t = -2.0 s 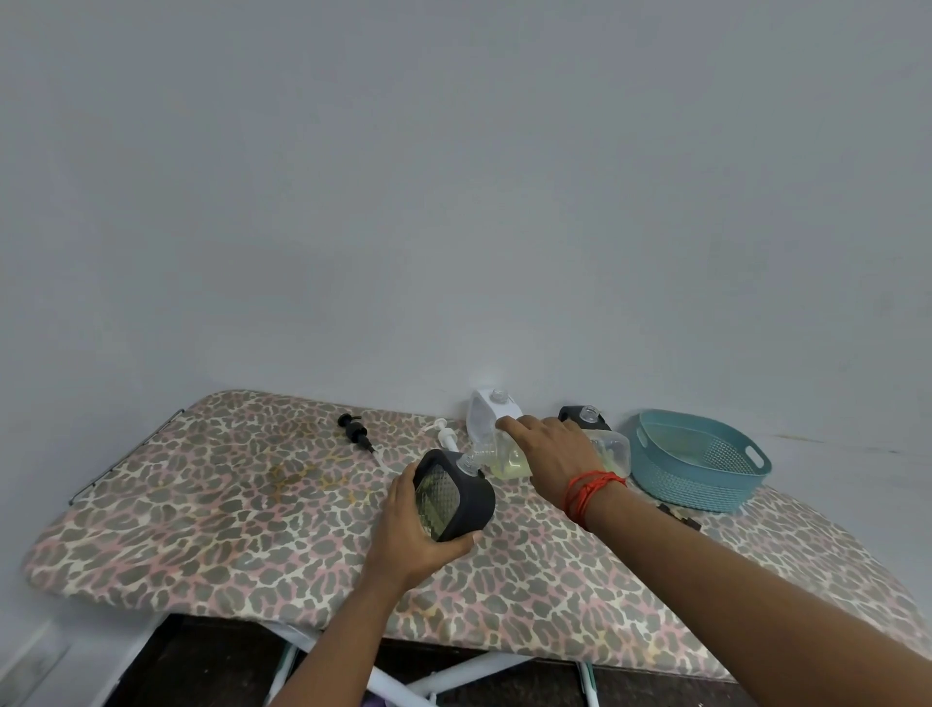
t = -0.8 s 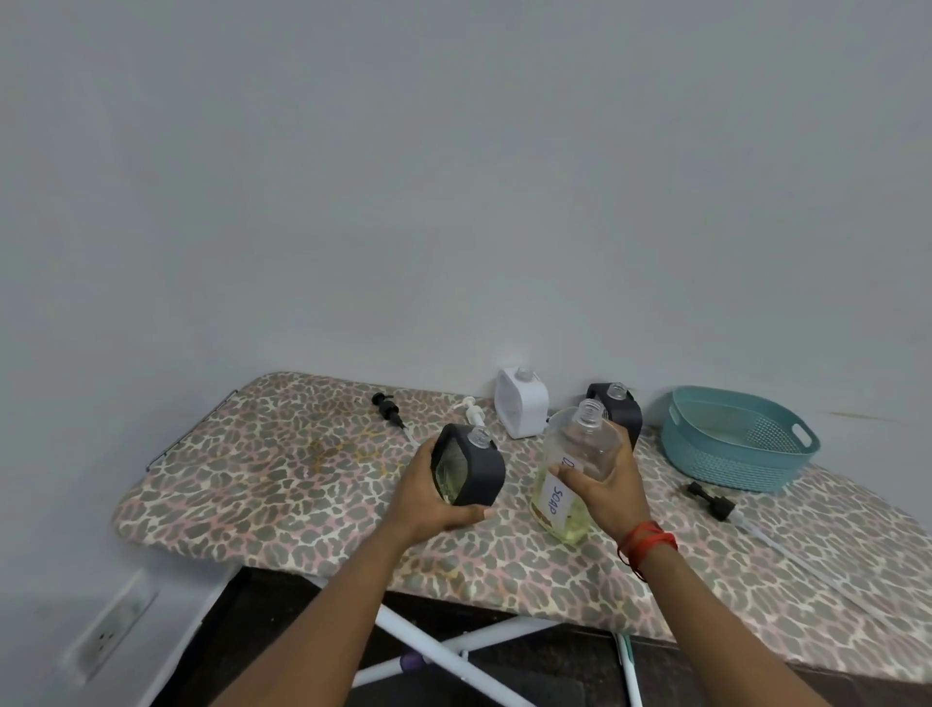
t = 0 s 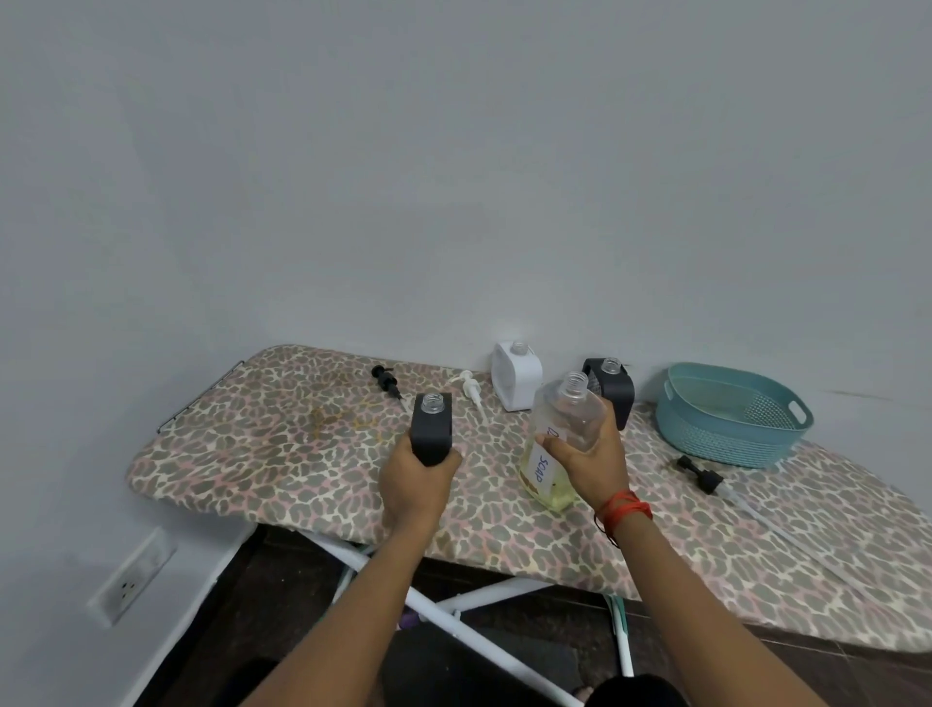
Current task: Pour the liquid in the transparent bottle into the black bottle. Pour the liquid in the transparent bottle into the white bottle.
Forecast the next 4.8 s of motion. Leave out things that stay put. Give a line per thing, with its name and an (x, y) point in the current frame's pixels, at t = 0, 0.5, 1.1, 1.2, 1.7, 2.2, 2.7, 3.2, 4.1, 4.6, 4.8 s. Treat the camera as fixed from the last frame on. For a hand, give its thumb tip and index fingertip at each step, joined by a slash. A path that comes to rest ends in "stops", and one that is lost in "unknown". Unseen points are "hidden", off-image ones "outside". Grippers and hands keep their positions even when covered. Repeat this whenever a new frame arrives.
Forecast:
transparent soap bottle: (561, 442) (561, 440) (561, 438) (560, 437) (624, 449) (625, 445) (622, 447) (617, 448) (602, 416) (586, 427) (584, 427)
black dispenser bottle: (431, 429) (415, 354) (425, 358) stops
white dispenser bottle: (515, 376) (515, 376) (515, 376) (515, 376) (515, 376) (513, 374) (525, 387) (495, 443) (501, 445) stops
left hand: (457, 455)/(437, 443) (432, 367)/(411, 355) (449, 378)/(420, 359) (445, 380)/(417, 361) (505, 407)/(467, 377) (529, 393)/(484, 336) (550, 409)/(507, 356) (519, 468)/(476, 402) (518, 484)/(489, 416) stops
right hand: (538, 439)/(573, 394) (542, 438)/(576, 392) (542, 438)/(575, 393) (540, 437)/(573, 391) (597, 438)/(647, 401) (597, 439)/(651, 404) (596, 443)/(644, 410) (592, 443)/(646, 413) (576, 428)/(592, 375) (579, 451)/(559, 393) (580, 448)/(555, 392)

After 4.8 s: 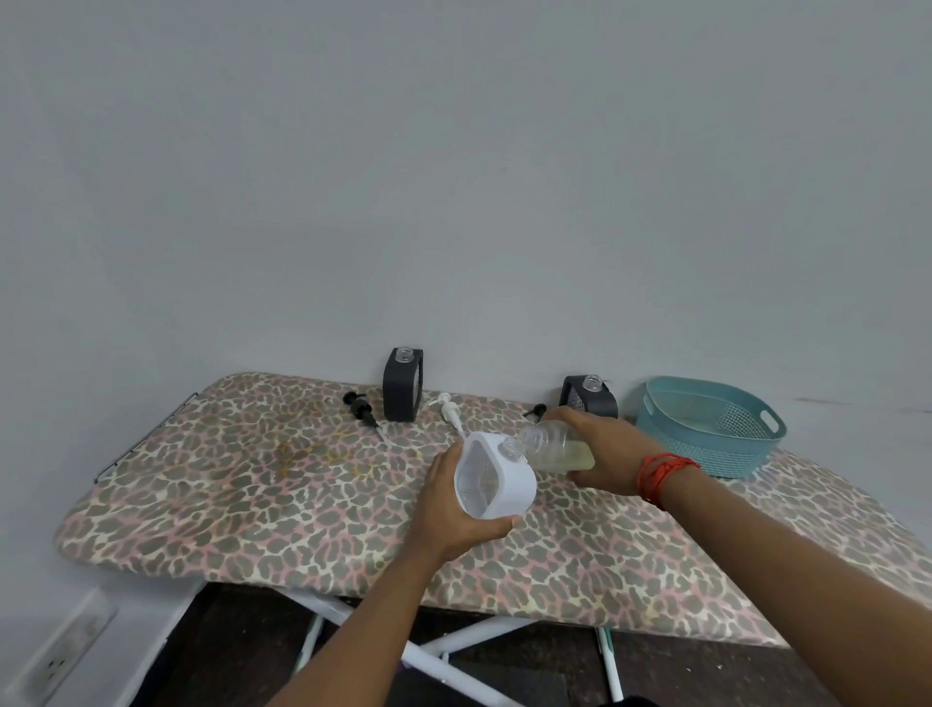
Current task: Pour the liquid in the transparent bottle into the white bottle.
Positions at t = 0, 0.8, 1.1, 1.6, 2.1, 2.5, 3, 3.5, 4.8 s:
transparent soap bottle: (575, 450) (585, 436) (587, 432) stops
right hand: (572, 473)/(543, 415) (576, 452)/(539, 405) (575, 448)/(537, 404) (574, 441)/(536, 403) (579, 439)/(537, 404) (579, 438)/(537, 404) (581, 436)/(536, 403) (582, 434)/(537, 403) (583, 427)/(535, 399)

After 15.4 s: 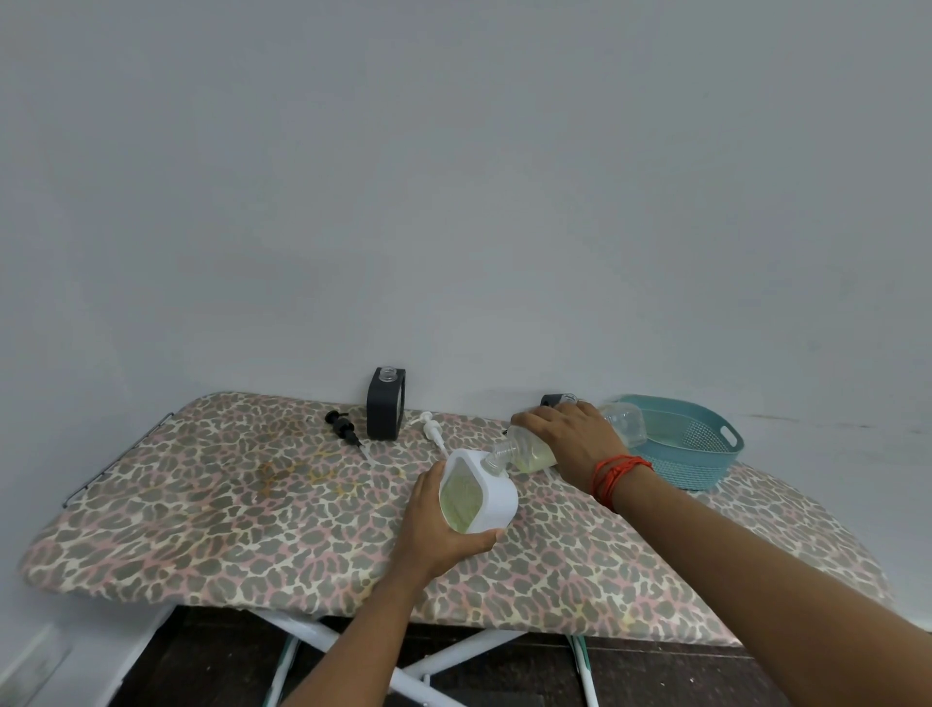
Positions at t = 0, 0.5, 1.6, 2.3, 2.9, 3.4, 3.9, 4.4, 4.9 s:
transparent soap bottle: (564, 439) (565, 439) (570, 442) (572, 442) (573, 440) (575, 441) (569, 455) (600, 484) (603, 493)
right hand: (561, 445)/(516, 419) (559, 447)/(516, 420) (563, 453)/(521, 424) (564, 449)/(522, 421) (564, 450)/(522, 421) (565, 447)/(522, 420) (559, 469)/(527, 421) (579, 476)/(613, 434) (581, 483)/(625, 444)

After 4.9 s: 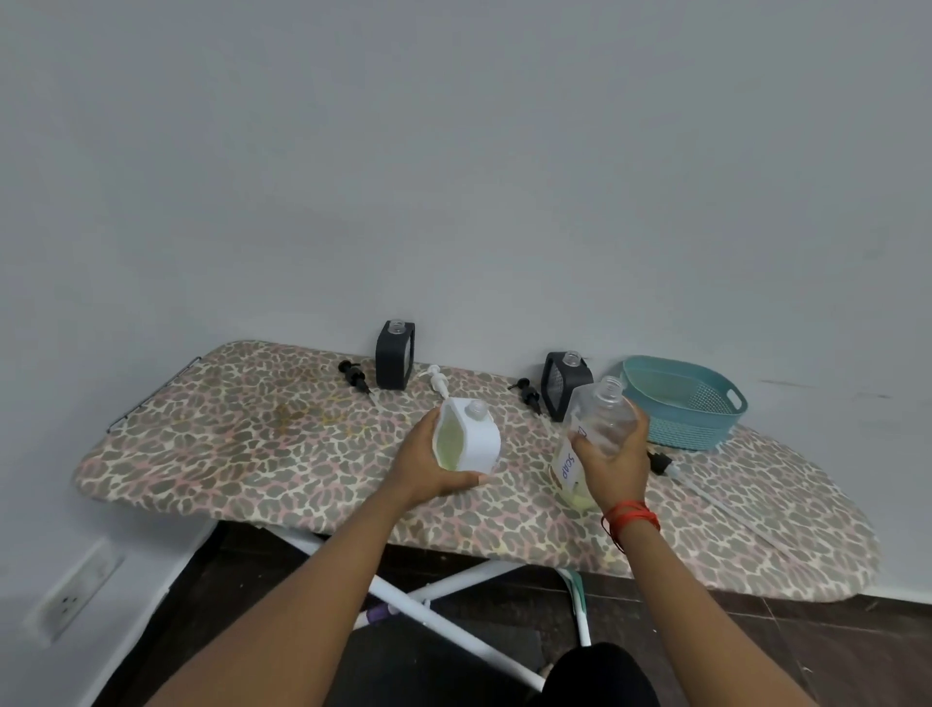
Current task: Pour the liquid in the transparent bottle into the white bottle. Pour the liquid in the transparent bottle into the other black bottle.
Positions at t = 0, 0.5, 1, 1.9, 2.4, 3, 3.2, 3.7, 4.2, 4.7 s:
transparent soap bottle: (593, 443) (595, 444) (596, 443) (598, 437) (662, 447) (665, 445) (665, 444) (664, 444) (652, 431) (572, 423)
white dispenser bottle: (466, 436) (456, 443) (476, 383) (479, 366) stops
black dispenser bottle: (565, 383) (565, 383) (565, 383) (565, 383) (565, 383) (566, 385) (566, 385) (577, 355) (463, 436) (469, 440)
left hand: (484, 481)/(453, 414) (491, 467)/(446, 434) (489, 402)/(462, 379) (491, 385)/(455, 361) (577, 424)/(535, 372) (582, 413)/(547, 361) (580, 413)/(552, 366) (600, 377)/(553, 331) (490, 463)/(443, 393) (488, 473)/(446, 407)
right hand: (572, 434)/(618, 399) (573, 434)/(621, 403) (578, 434)/(629, 407) (580, 429)/(628, 410) (632, 444)/(694, 430) (634, 447)/(698, 435) (634, 447)/(697, 434) (634, 444)/(691, 434) (622, 435)/(679, 422) (556, 449)/(580, 400)

